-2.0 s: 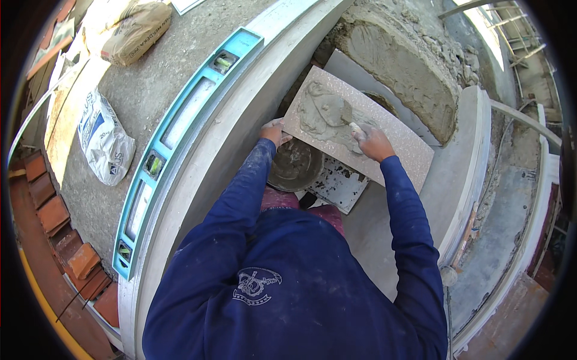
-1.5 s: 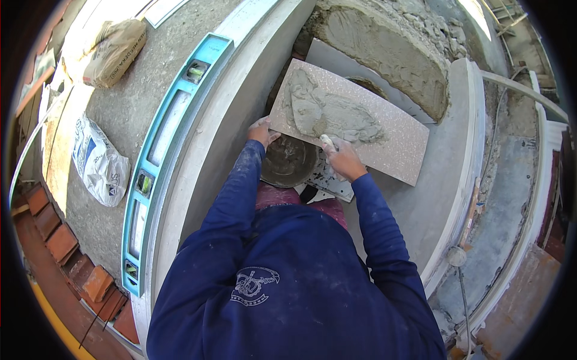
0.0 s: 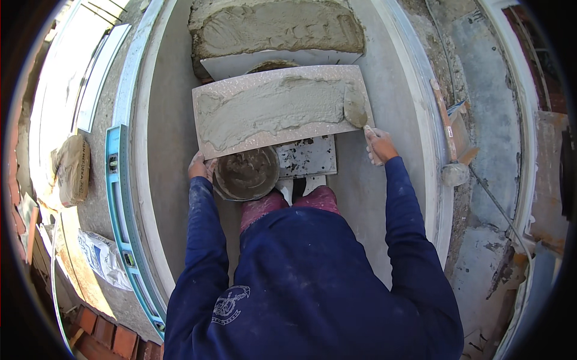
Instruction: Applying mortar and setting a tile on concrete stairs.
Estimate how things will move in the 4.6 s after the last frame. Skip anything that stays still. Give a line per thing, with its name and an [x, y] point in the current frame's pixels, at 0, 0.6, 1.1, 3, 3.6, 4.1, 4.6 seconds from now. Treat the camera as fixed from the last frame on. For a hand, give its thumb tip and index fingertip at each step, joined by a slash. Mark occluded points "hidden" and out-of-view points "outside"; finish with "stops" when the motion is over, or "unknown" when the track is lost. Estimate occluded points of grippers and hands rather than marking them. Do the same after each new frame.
trowel with pale handle: [363, 123] [336, 132] [283, 135] [243, 133] [253, 145] [254, 179] [262, 159]
right hand: [367, 131]/[364, 134] [339, 143]/[337, 149] [290, 150]/[296, 146] [253, 137]/[259, 144] [258, 160]/[261, 151] [264, 192]/[265, 178] [271, 179]/[274, 164]

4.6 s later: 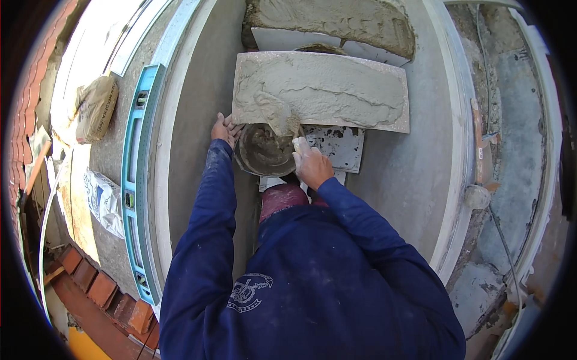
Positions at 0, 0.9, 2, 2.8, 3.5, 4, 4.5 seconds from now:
trowel with pale handle: [295, 134] [385, 154] [390, 149] [338, 140] [287, 166] [333, 129] [328, 85]
left hand: [221, 113]/[238, 113] [223, 122]/[239, 124] [227, 120]/[234, 121] [232, 148]/[239, 149] [245, 226]/[247, 227] [250, 176]/[253, 177] [244, 179]/[246, 179]
right hand: [299, 156]/[305, 142] [383, 169]/[388, 163] [391, 159]/[386, 159] [343, 153]/[344, 138] [294, 168]/[293, 166] [342, 156]/[340, 141] [330, 108]/[334, 91]

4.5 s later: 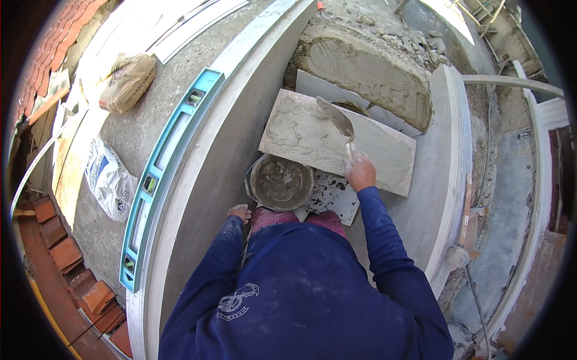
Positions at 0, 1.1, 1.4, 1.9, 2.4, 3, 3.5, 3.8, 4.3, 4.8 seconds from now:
large rectangular white tile: [339, 140] [339, 140] [339, 140] [339, 140] [339, 140] [338, 149] [339, 157] [342, 150] [354, 124] [361, 115]
trowel with pale handle: [348, 139] [398, 185] [376, 181] [298, 197] [307, 184] stops
left hand: [246, 203]/[248, 204] [252, 208]/[253, 208] [255, 210]/[256, 210] [252, 240]/[253, 240] [244, 179]/[247, 181] [259, 118]/[265, 122] [250, 126]/[257, 127] [246, 125]/[258, 122] [260, 89]/[267, 91] [314, 88]/[305, 79]
right hand: [347, 160]/[353, 146] [398, 190]/[393, 190] [384, 195]/[379, 192] [297, 205]/[296, 205] [389, 203]/[387, 203] [405, 199]/[400, 196] [420, 203]/[415, 199] [431, 192]/[426, 188] [449, 156]/[444, 156] [450, 139]/[447, 139]

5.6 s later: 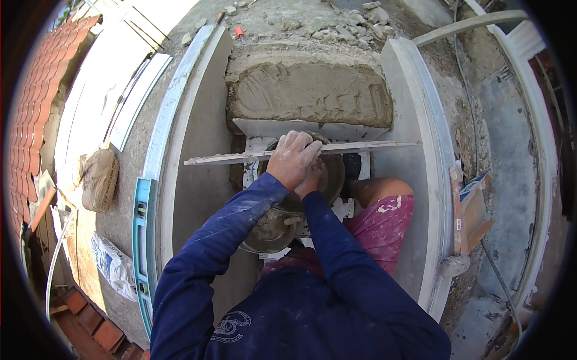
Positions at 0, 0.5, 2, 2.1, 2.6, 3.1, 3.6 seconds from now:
large rectangular white tile: [302, 150] [302, 157] [291, 76] [291, 82] [297, 91] [311, 91] [297, 91]
left hand: [318, 154]/[318, 144] [328, 168]/[329, 158] [309, 100]/[309, 105] [308, 104]/[308, 109] [309, 114]/[310, 117] [304, 120]/[305, 123] [310, 118]/[311, 121]
right hand: [317, 158]/[306, 152] [334, 118]/[324, 114] [304, 49]/[319, 45] [304, 55]/[318, 50] [306, 66]/[318, 60] [302, 72]/[314, 63] [307, 72]/[317, 64]

